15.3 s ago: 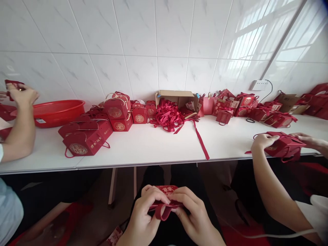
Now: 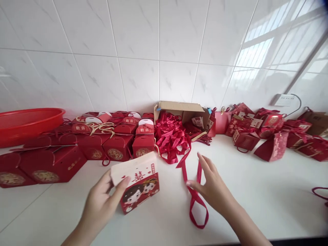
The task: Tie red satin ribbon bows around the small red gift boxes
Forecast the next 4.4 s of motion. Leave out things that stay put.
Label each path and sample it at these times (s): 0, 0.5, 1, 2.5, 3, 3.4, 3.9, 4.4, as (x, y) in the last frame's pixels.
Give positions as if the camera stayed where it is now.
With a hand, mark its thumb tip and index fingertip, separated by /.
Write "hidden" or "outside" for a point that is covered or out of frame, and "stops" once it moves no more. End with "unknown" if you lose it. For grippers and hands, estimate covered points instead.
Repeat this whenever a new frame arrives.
cartoon couple gift box: (137, 184) (164, 169) (162, 169) stops
tan handle strap with gold stud: hidden hidden hidden (192, 114) (184, 128) (185, 139) (177, 144) (169, 158)
left hand: (129, 178)/(127, 168) (157, 159)/(155, 149) (155, 161)/(156, 157) (154, 154)/(154, 148) (169, 125)/(168, 127) (168, 139)/(174, 139) (166, 142)/(173, 145) (166, 150)/(170, 158)
right hand: (187, 179)/(193, 156) (177, 152)/(177, 155) (198, 127)/(200, 130) (196, 119)/(199, 119) (196, 141)/(195, 143) (181, 148)/(178, 133) (185, 149)/(175, 148) (177, 156)/(166, 163)

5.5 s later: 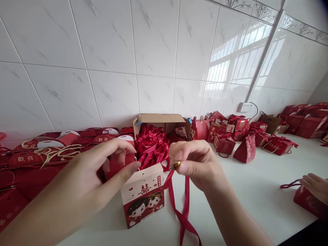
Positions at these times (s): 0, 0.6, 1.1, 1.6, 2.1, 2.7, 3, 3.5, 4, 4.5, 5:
cartoon couple gift box: (143, 197) (142, 165) (139, 183) (136, 183) (144, 182) (153, 170) (154, 165) (158, 162) (153, 165) (153, 165) (159, 167)
tan handle strap with gold stud: (175, 166) (172, 155) (163, 153) (158, 157) (167, 161) (170, 173) (155, 162) (132, 144) (131, 164) (136, 180) (137, 181)
left hand: (138, 165)/(135, 156) (142, 155)/(136, 133) (145, 144)/(140, 147) (148, 151)/(147, 155) (153, 155)/(150, 157) (162, 154)/(146, 141) (155, 153)/(137, 130) (120, 141)/(112, 136) (133, 147)/(130, 129) (146, 168)/(157, 154) (153, 168)/(165, 162)
right hand: (172, 174)/(180, 166) (169, 150)/(170, 149) (161, 153)/(163, 155) (157, 155)/(158, 158) (160, 151)/(165, 140) (157, 151)/(171, 152) (161, 146)/(172, 146) (168, 147)/(178, 142) (163, 172)/(173, 167) (164, 174)/(174, 169) (164, 177)/(174, 171)

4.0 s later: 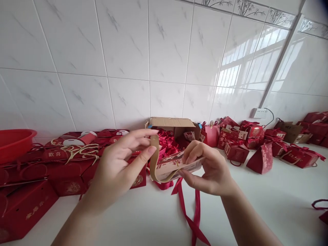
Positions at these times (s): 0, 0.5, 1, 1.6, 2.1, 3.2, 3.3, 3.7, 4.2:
cartoon couple gift box: (175, 166) (175, 166) (182, 168) (190, 169) (190, 171) (176, 166) (175, 167) (177, 166) (186, 174)
tan handle strap with gold stud: (154, 164) (158, 179) (159, 180) (165, 181) (168, 184) (159, 179) (159, 179) (158, 180) (160, 172)
left hand: (155, 148)/(153, 132) (167, 168)/(176, 156) (174, 169)/(185, 164) (177, 171)/(184, 179) (178, 178)/(180, 169) (174, 178)/(179, 168) (174, 179)/(178, 167) (176, 179)/(185, 168) (178, 169)/(181, 168)
right hand: (181, 174)/(192, 170) (183, 176)/(193, 171) (183, 179)/(194, 173) (186, 175)/(196, 170) (186, 175)/(195, 171) (186, 174)/(190, 174) (184, 176)/(189, 178) (186, 178)/(191, 182) (185, 170)/(195, 162)

